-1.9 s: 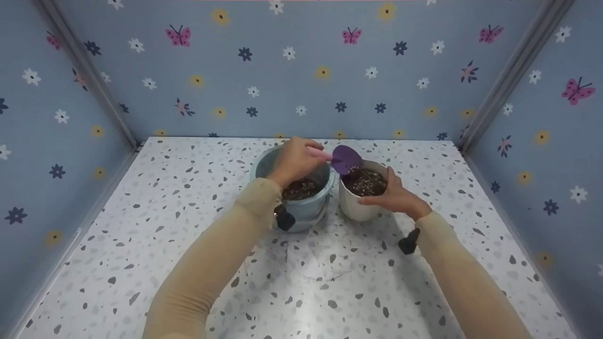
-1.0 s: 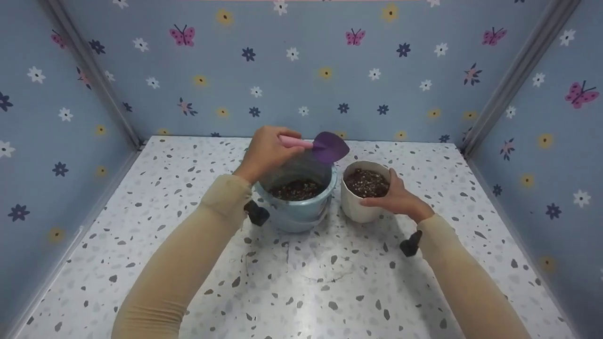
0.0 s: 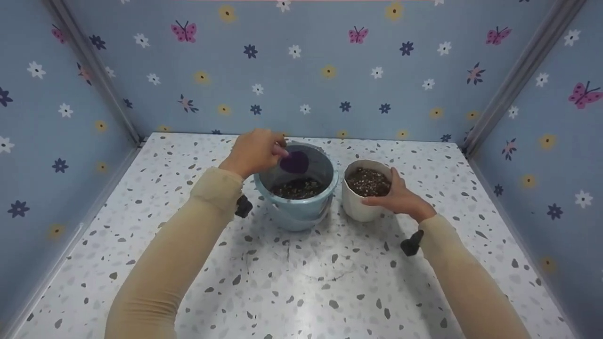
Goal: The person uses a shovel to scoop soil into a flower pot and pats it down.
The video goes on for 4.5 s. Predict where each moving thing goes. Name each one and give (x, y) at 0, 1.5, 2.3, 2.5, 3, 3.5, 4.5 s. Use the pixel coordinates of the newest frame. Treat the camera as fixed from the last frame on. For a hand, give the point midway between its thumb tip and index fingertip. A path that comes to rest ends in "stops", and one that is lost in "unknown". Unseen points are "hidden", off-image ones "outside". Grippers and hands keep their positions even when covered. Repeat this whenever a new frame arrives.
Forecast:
purple shovel with pink handle: (287, 157) (288, 180) (288, 185) (289, 186) (289, 185) (288, 181) (288, 167)
left hand: (275, 148) (277, 171) (275, 176) (273, 176) (271, 173) (269, 171) (266, 157)

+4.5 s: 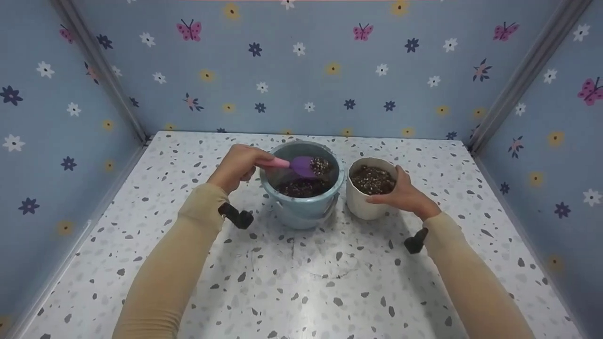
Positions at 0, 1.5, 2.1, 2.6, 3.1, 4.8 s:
purple shovel with pink handle: (293, 165) (336, 154) (339, 154) (344, 158) (348, 163) (351, 157)
left hand: (271, 155) (321, 147) (325, 147) (329, 150) (335, 154) (335, 151)

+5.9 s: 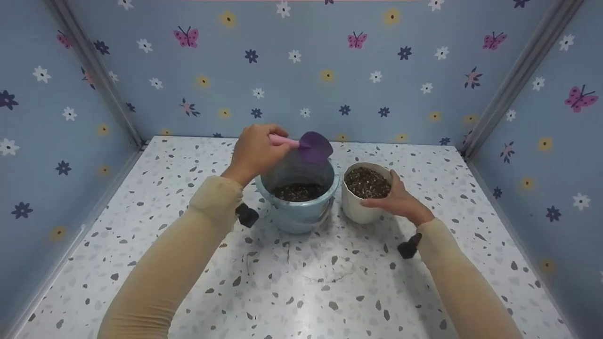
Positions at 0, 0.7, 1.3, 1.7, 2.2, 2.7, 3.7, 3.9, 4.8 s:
purple shovel with pink handle: (302, 145) (290, 166) (290, 182) (289, 187) (290, 188) (289, 188) (287, 174) (285, 170) (322, 164)
left hand: (283, 138) (276, 160) (280, 174) (277, 179) (277, 179) (272, 175) (267, 164) (265, 161) (297, 153)

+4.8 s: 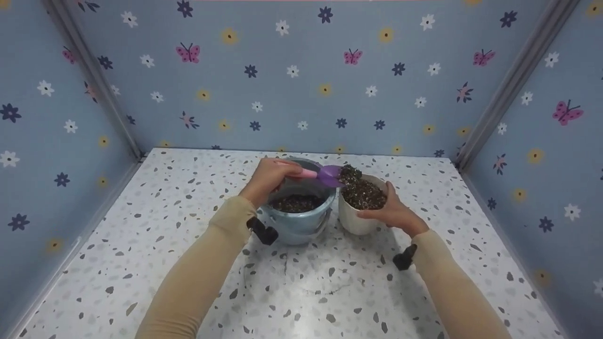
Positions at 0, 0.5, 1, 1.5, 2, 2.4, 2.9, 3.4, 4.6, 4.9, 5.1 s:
purple shovel with pink handle: (319, 175) (333, 178) (337, 179) (337, 174) (344, 183) (349, 186) (347, 182) (316, 166) (294, 182) (293, 185) (294, 189)
left hand: (295, 165) (318, 169) (324, 170) (322, 166) (328, 176) (334, 182) (326, 175) (298, 160) (283, 176) (284, 180) (280, 181)

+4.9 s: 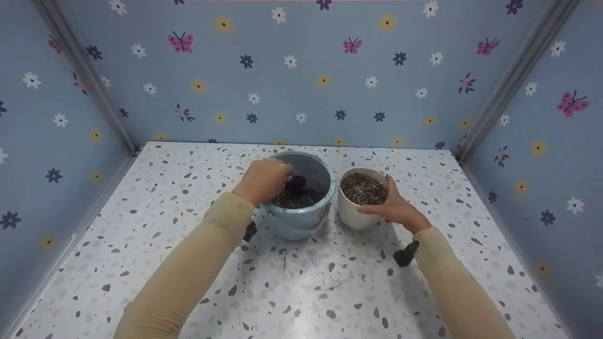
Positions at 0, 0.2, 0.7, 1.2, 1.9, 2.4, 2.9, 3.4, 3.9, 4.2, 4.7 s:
purple shovel with pink handle: (292, 180) (293, 184) (283, 180) (279, 187) (277, 192) (282, 194) (285, 193) (285, 190) (285, 186) stops
left hand: (283, 175) (279, 176) (268, 175) (262, 176) (264, 181) (268, 182) (266, 180) (267, 178) (266, 175) stops

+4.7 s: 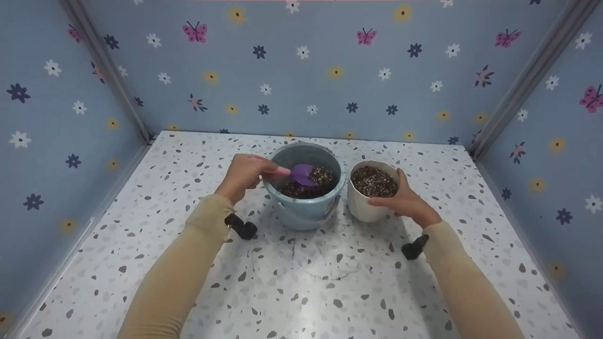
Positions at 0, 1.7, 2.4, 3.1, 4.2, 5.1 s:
purple shovel with pink handle: (293, 173) (341, 166) (350, 168) (356, 169) (357, 161) (325, 149)
left hand: (274, 162) (323, 156) (336, 160) (342, 162) (342, 156) (308, 140)

